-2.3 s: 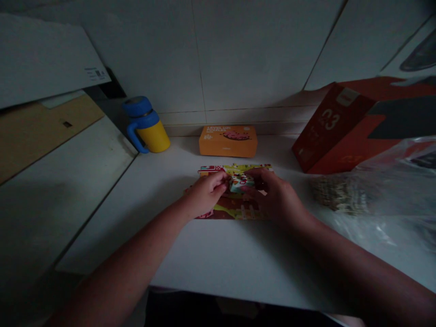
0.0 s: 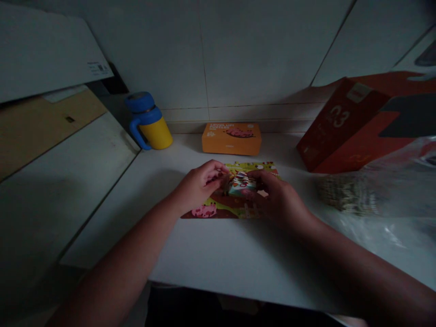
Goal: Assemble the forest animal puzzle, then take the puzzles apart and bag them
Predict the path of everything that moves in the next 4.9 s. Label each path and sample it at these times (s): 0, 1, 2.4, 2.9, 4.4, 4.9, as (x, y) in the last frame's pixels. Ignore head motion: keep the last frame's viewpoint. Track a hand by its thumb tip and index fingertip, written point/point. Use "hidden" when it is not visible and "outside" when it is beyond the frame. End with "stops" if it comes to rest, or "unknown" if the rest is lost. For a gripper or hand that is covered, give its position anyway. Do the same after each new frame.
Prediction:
stack of puzzle pieces: (241, 185) (239, 186) (237, 191) (238, 190) (238, 198) (232, 223)
pink pig corner puzzle piece: (190, 213) (191, 209) (229, 184) (234, 184) hidden hidden
left hand: (223, 182)/(227, 173) (187, 221)/(190, 205) (222, 187)/(233, 185) (231, 187)/(234, 186) (208, 173)/(202, 165) (210, 177)/(202, 165)
right hand: (245, 190)/(245, 178) (245, 192)/(243, 179) (242, 195)/(236, 181) (241, 196)/(237, 180) (239, 205)/(235, 191) (235, 236)/(216, 204)

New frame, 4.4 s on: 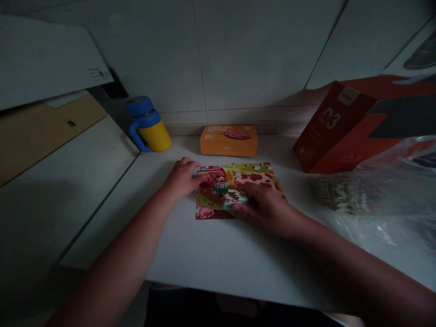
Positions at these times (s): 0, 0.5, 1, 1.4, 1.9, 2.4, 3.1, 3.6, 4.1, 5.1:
stack of puzzle pieces: (235, 199) (228, 223) (229, 218) (233, 199) (235, 193) (236, 192) (239, 190) (239, 191) stops
barn roof puzzle piece: (205, 169) (203, 168) (206, 165) (219, 177) (229, 182) hidden hidden hidden hidden hidden
red barn door puzzle piece: (206, 180) (206, 180) (206, 180) (206, 180) (206, 180) (206, 180) (206, 180) (202, 179) (206, 174) (229, 182)
left hand: (206, 174)/(201, 166) (208, 179)/(200, 166) (203, 166)/(199, 163) (216, 174)/(222, 169) (224, 184)/(232, 173) (223, 187)/(238, 177) (204, 180)/(203, 175) (208, 192)/(201, 178) (204, 175)/(209, 172) (224, 181)/(236, 176)
right hand: (235, 206)/(232, 192) (231, 236)/(213, 205) (232, 229)/(219, 207) (235, 207)/(233, 191) (238, 199)/(236, 183) (238, 198)/(234, 176) (240, 199)/(237, 184) (239, 199)/(236, 184) (238, 199)/(236, 185) (237, 202)/(238, 182)

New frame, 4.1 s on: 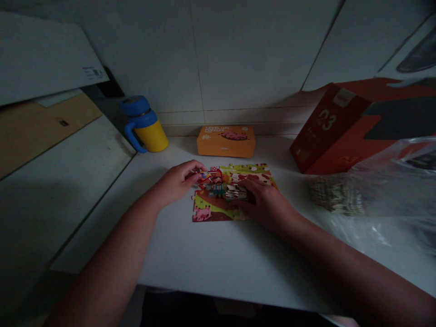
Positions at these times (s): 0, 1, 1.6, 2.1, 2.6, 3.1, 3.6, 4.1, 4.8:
stack of puzzle pieces: (236, 193) (233, 193) (233, 194) (234, 194) (235, 195) (235, 194) (232, 198) (230, 201) (231, 198)
red barn door puzzle piece: (203, 175) (226, 183) hidden hidden hidden hidden hidden hidden hidden
green and brown puzzle piece: (202, 199) (202, 199) (202, 199) (202, 199) (203, 199) (202, 199) (207, 190) (224, 188) (224, 186)
left hand: (201, 176)/(206, 173) (221, 182)/(233, 177) (221, 182)/(231, 178) (203, 220)/(205, 191) (205, 218)/(208, 186) (205, 222)/(206, 189) (210, 190)/(211, 180) (224, 188)/(232, 183) (228, 183)/(224, 187)
right hand: (235, 200)/(234, 186) (234, 203)/(236, 183) (234, 202)/(233, 188) (234, 202)/(234, 188) (235, 202)/(235, 189) (234, 202)/(234, 190) (233, 208)/(230, 190) (233, 210)/(232, 191) (233, 205)/(232, 188)

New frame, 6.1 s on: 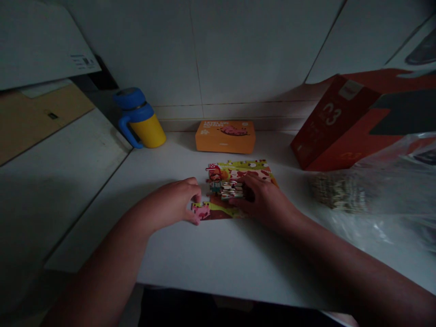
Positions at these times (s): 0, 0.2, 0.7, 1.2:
pink pig edge puzzle piece: (200, 210) (200, 210) (201, 190) (223, 182)
left hand: (198, 220)/(198, 206) (198, 220)/(197, 206) (205, 195)/(200, 193) (214, 185)/(228, 182)

